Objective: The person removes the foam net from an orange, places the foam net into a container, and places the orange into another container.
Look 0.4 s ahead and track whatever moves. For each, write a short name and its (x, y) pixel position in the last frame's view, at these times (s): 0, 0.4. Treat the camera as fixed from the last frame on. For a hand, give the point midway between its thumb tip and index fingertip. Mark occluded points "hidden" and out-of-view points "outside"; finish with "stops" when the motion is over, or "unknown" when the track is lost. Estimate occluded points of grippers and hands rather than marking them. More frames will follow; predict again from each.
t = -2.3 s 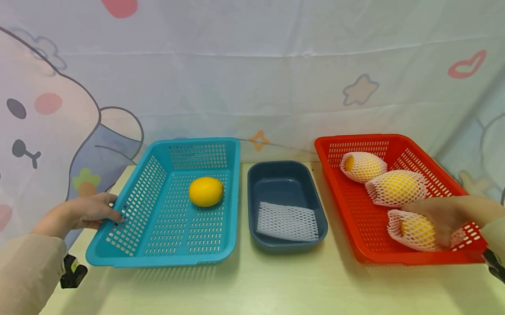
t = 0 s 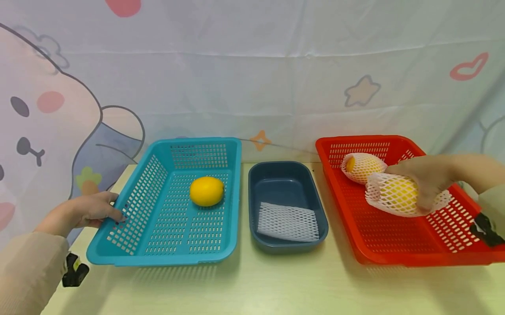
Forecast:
yellow orange: (402, 193) (392, 185)
white foam net: (405, 194) (395, 186)
right hand: (393, 199) (384, 191)

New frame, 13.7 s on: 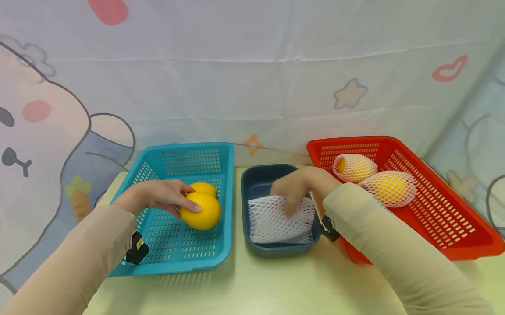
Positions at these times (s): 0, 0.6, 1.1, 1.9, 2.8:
yellow orange: (200, 211) (203, 222) (203, 225) (195, 227) (191, 220)
left hand: (201, 198) (206, 211) (207, 214) (205, 207) unknown
right hand: (277, 213) (278, 218) (273, 206) (273, 201) unknown

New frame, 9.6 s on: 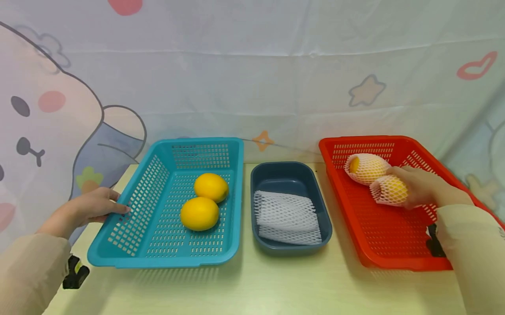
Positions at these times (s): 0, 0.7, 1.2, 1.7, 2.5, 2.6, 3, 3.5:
yellow orange: (397, 190) (399, 185) (398, 180) (391, 175) (379, 170) (378, 170) (373, 168) (368, 166)
white foam net: (394, 190) (396, 185) (395, 180) (389, 176) (376, 171) (375, 171) (370, 169) (365, 166)
right hand: (382, 189) (385, 187) (385, 181) (379, 176) (368, 170) (367, 169) (362, 168) (356, 166)

